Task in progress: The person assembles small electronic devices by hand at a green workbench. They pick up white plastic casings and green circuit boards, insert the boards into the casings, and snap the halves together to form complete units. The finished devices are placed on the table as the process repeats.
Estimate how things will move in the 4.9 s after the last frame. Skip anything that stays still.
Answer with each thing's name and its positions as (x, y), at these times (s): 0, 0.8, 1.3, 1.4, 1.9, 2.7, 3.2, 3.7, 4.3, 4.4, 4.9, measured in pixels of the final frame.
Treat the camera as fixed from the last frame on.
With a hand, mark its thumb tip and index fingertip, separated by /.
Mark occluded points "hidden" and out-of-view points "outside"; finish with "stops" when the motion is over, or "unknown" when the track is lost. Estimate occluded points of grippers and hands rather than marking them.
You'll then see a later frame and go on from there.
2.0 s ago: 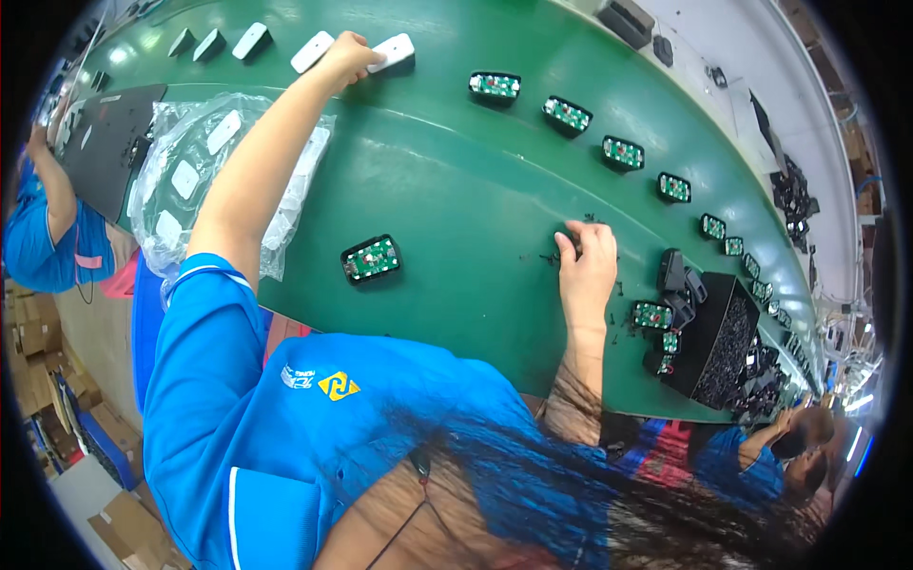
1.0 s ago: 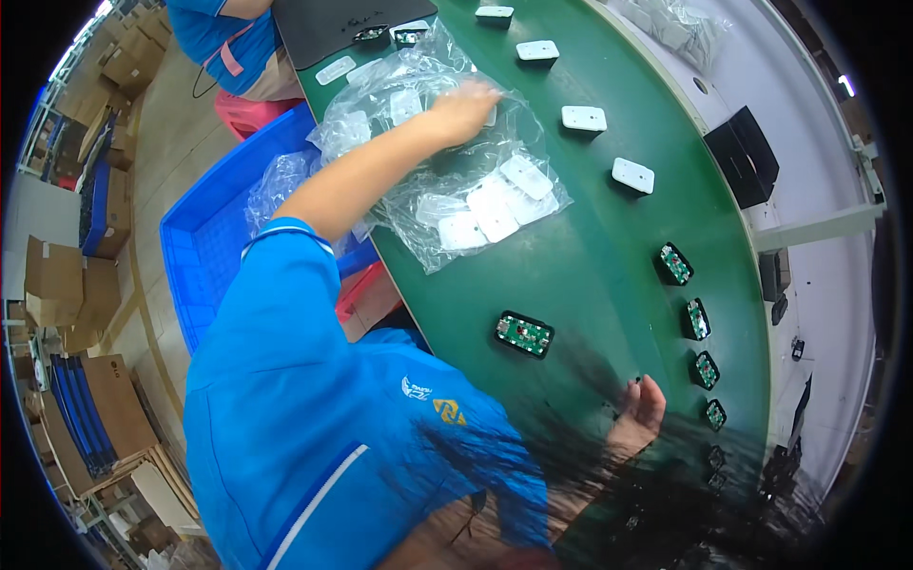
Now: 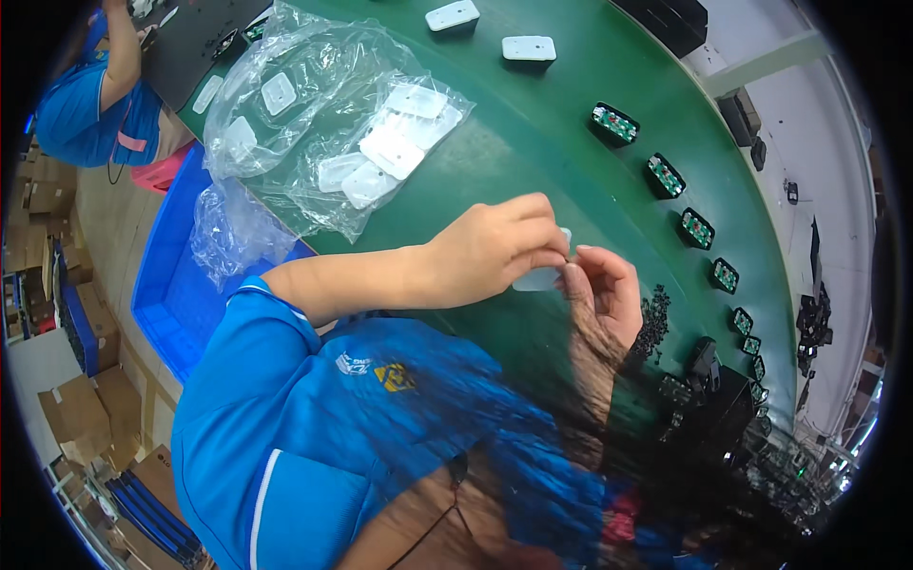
white plastic cover: (544, 268) (564, 243) (574, 241) (579, 243) (590, 253) (587, 264) (565, 218) (529, 193) (553, 206) (559, 215) (547, 213)
black casing with circuit board: (613, 124) (613, 124) (613, 124) (613, 124) (613, 124) (613, 124) (613, 124) (604, 122) (632, 265) (631, 265) (576, 214)
small black button: hidden (561, 247) (563, 246) (568, 248) (584, 257) (578, 262) (563, 210) (536, 186) (556, 204) (562, 213) hidden
left hand: (553, 256)/(558, 247) (548, 253)/(556, 213) (550, 248)/(555, 236) (554, 252)/(561, 239) (568, 263)/(576, 252) (567, 256)/(572, 254) (546, 188)/(556, 176) (549, 170)/(552, 163) (527, 213)/(553, 189) (529, 215)/(561, 196) (528, 201)/(570, 180)
right hand: (569, 268)/(579, 251) (567, 261)/(576, 264) (569, 260)/(578, 264) (574, 260)/(582, 265) (577, 262)/(586, 268) (581, 272)/(595, 268) (561, 241)/(574, 223) (601, 141)/(613, 111) (629, 280)/(646, 261) (628, 280)/(648, 259) (584, 238)/(596, 204)

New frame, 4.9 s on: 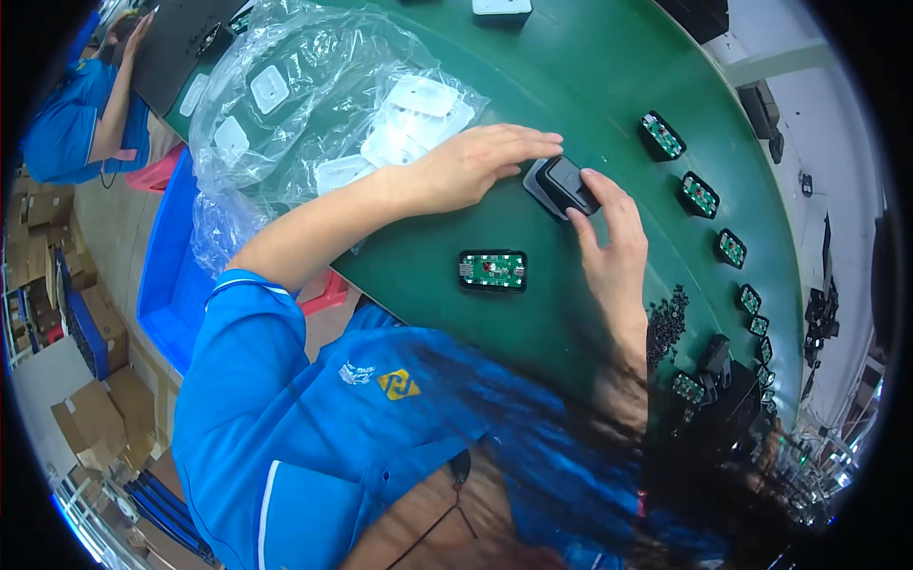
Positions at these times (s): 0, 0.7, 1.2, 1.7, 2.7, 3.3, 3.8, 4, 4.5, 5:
white plastic cover: (535, 185) hidden hidden hidden (584, 209) (618, 219) (599, 246) (594, 253) (570, 270) (486, 269)
black casing with circuit board: (566, 185) (556, 190) (554, 189) (553, 190) (592, 194) (615, 218) (596, 235) (593, 242) (572, 255) (490, 265)
left hand: (514, 174)/(558, 149) (502, 185)/(550, 171) (501, 184)/(547, 174) (502, 185)/(547, 176) (558, 189)/(576, 162) (600, 196)/(597, 182) (581, 223)/(577, 205) (581, 229)/(574, 210) (555, 253)/(552, 224) (443, 211)/(444, 194)
right hand: (577, 211)/(587, 174) (568, 218)/(569, 182) (571, 221)/(564, 185) (569, 222)/(565, 183) (592, 204)/(603, 169) (658, 222)/(625, 183) (609, 234)/(603, 198) (598, 247)/(604, 204) (588, 253)/(586, 206) (570, 257)/(521, 166)

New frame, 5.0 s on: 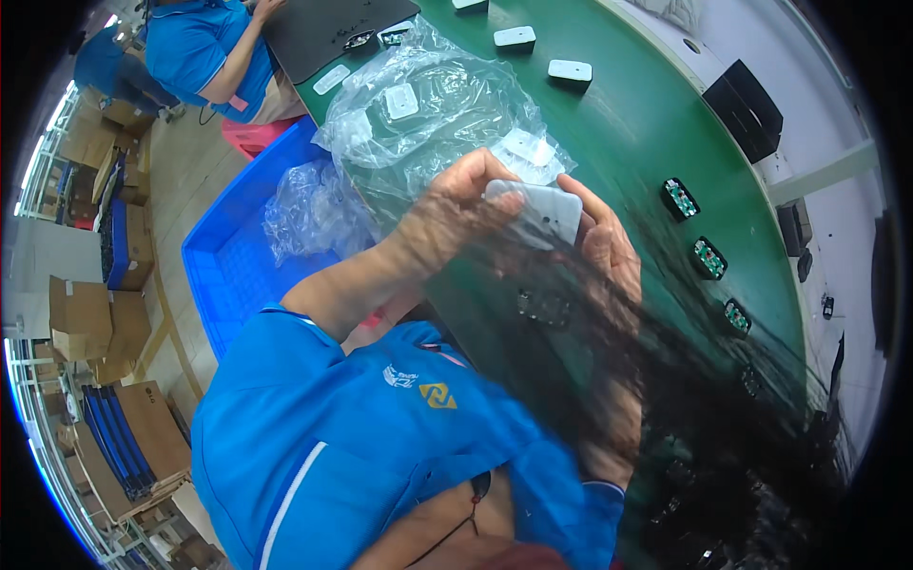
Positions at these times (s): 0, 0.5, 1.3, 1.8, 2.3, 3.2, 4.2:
white plastic cover: (535, 215) (571, 233) (578, 247) (588, 256) (590, 242) (621, 248) (621, 248)
black casing with circuit board: (536, 221) (579, 220) (667, 300) (663, 324) stops
small black button: hidden hidden (586, 250) (582, 273) (578, 297) stops
left hand: (514, 189)/(515, 189) (564, 240)/(572, 201) (576, 241)/(600, 212) (565, 255)/(581, 244) (587, 240)/(604, 231) (534, 508)/(578, 514) (713, 161)/(733, 130)
right hand: (585, 223)/(565, 180) (582, 247)/(593, 205) (659, 304)/(680, 289) (594, 278)/(615, 259) (648, 355)/(657, 345) (643, 366)/(647, 357) (666, 353)/(674, 341)

